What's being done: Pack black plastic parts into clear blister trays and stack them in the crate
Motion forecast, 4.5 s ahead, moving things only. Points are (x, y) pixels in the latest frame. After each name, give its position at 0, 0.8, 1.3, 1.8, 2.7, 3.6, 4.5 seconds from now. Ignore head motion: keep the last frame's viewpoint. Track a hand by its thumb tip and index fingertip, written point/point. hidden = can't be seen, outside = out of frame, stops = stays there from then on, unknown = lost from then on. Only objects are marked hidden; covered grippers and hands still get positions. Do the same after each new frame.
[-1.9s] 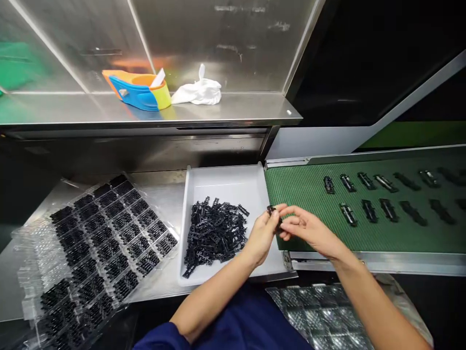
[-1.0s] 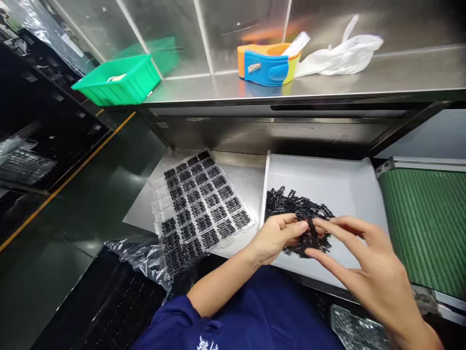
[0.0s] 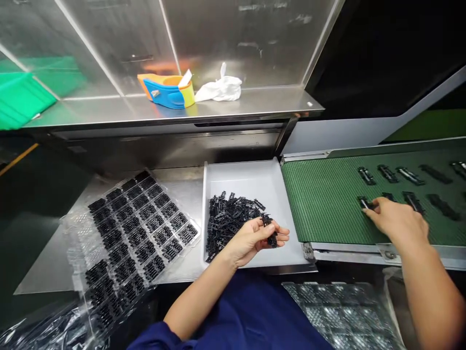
stack of black plastic parts: (269, 230) (205, 245) (234, 243) (257, 228) (200, 251) (242, 243) (215, 253)
black plastic part: (366, 205) (205, 243) hidden hidden hidden hidden hidden
black plastic part: (366, 176) (366, 176) (366, 176) (321, 177) hidden hidden hidden
black plastic part: (413, 202) hidden hidden hidden hidden (250, 250) hidden
left hand: (276, 225)/(278, 229) (199, 244)/(222, 240) (238, 241)/(247, 240) (267, 226)/(267, 221) (200, 253)/(220, 240) (250, 247)/(258, 241) (222, 257)/(234, 243)
right hand: (362, 204)/(365, 207) (215, 257)/(214, 213) (253, 232)/(248, 206) (324, 173)/(320, 176) (210, 263)/(202, 229) (261, 245)/(257, 245) (225, 264)/(216, 226)

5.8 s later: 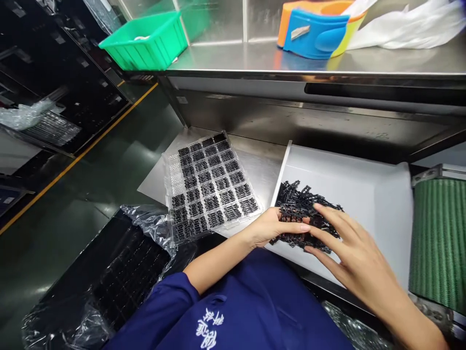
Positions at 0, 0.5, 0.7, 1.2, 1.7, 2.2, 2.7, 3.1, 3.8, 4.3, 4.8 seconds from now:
stack of black plastic parts: (294, 227) (310, 241) (328, 248) (334, 247) (322, 239) (325, 247) (296, 248) (292, 227) (271, 225) (231, 218) (184, 216)
black plastic part: hidden hidden hidden hidden hidden hidden hidden (351, 209) (291, 227) hidden hidden
left hand: (315, 231)/(310, 221) (320, 242)/(334, 238) (343, 251)/(351, 244) (360, 258)/(358, 246) (346, 268)/(337, 251) (349, 274)/(344, 258) (315, 268)/(309, 258) (311, 228)/(306, 222) (281, 227)/(288, 222) (236, 221)/(249, 213) (183, 220)/(192, 207)
right hand: (313, 244)/(304, 227) (322, 264)/(339, 224) (341, 273)/(362, 230) (344, 269)/(361, 228) (337, 245)/(333, 232) (331, 246)/(328, 242) (346, 218)/(345, 222) (346, 210)/(348, 210) (288, 242)/(292, 210) (241, 232)/(237, 203) (191, 215)/(192, 209)

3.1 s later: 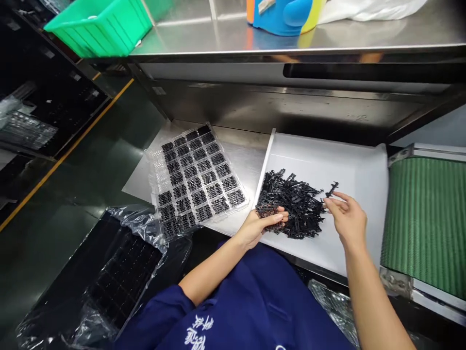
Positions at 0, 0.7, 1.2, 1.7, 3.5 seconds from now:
stack of black plastic parts: (271, 218) (248, 218) (209, 214) (164, 215) hidden
black plastic part: (330, 194) (267, 218) hidden hidden hidden
left hand: (287, 217)/(285, 211) (256, 219)/(266, 213) (212, 217)/(228, 207) (160, 220)/(171, 206) unknown
right hand: (325, 196)/(328, 196) (264, 233)/(268, 201) (219, 228)/(213, 199) (171, 214)/(174, 208) unknown

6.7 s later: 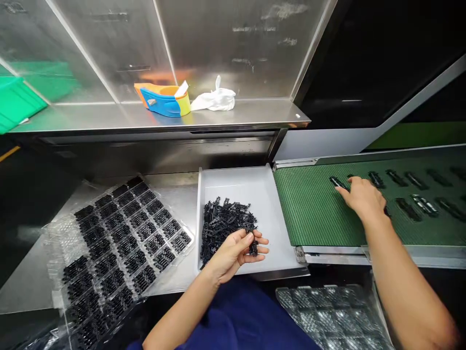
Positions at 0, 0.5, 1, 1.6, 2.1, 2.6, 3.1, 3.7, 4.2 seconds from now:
stack of black plastic parts: (251, 242) (217, 245) (197, 256) (243, 251) (271, 237) (218, 256) (202, 256) (231, 249) (235, 251)
black plastic part: (339, 185) (227, 237) hidden hidden hidden hidden hidden hidden hidden
black plastic part: hidden hidden hidden hidden (373, 200) (224, 251) (204, 253) hidden hidden
left hand: (256, 234)/(259, 237) (214, 236)/(224, 230) (189, 252)/(204, 238) (249, 254)/(259, 247) (279, 232)/(282, 238) (217, 251)/(238, 253) (201, 246)/(220, 244) (226, 233)/(249, 241) (229, 241)/(251, 240)
right hand: (334, 180)/(341, 186) (230, 245)/(228, 228) (202, 255)/(204, 243) (245, 271)/(243, 230) (365, 198)/(367, 204) (231, 250)/(225, 248) (206, 267)/(202, 227) (234, 264)/(228, 227) (234, 265)/(235, 223)

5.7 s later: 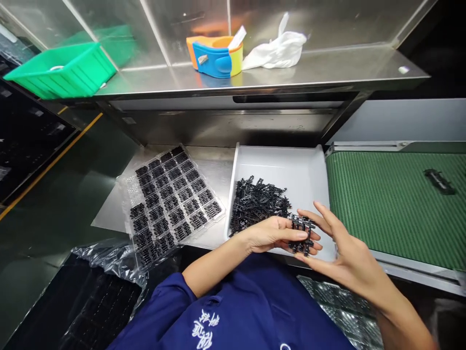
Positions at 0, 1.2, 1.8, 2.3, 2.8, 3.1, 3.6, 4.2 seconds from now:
stack of black plastic parts: (301, 234) (330, 223) (300, 208) (256, 220) (310, 221) (324, 219) (272, 223) (263, 251)
black plastic part: (439, 181) (439, 181) (334, 193) (256, 217) hidden hidden hidden hidden
black plastic part: hidden outside outside outside outside (450, 176) (278, 227) hidden
left hand: (309, 236)/(319, 240) (350, 226)/(347, 230) (317, 207)/(316, 203) (261, 220)/(275, 215) (327, 223)/(327, 221) (345, 219)/(341, 215) (284, 227)/(288, 219) (271, 264)/(287, 255)
right hand: (302, 248)/(313, 201) (335, 237)/(336, 190) (346, 199)/(341, 184) (264, 232)/(264, 196) (387, 175)/(390, 179) (452, 178)/(458, 180) (286, 242)/(285, 225) (274, 270)/(283, 230)

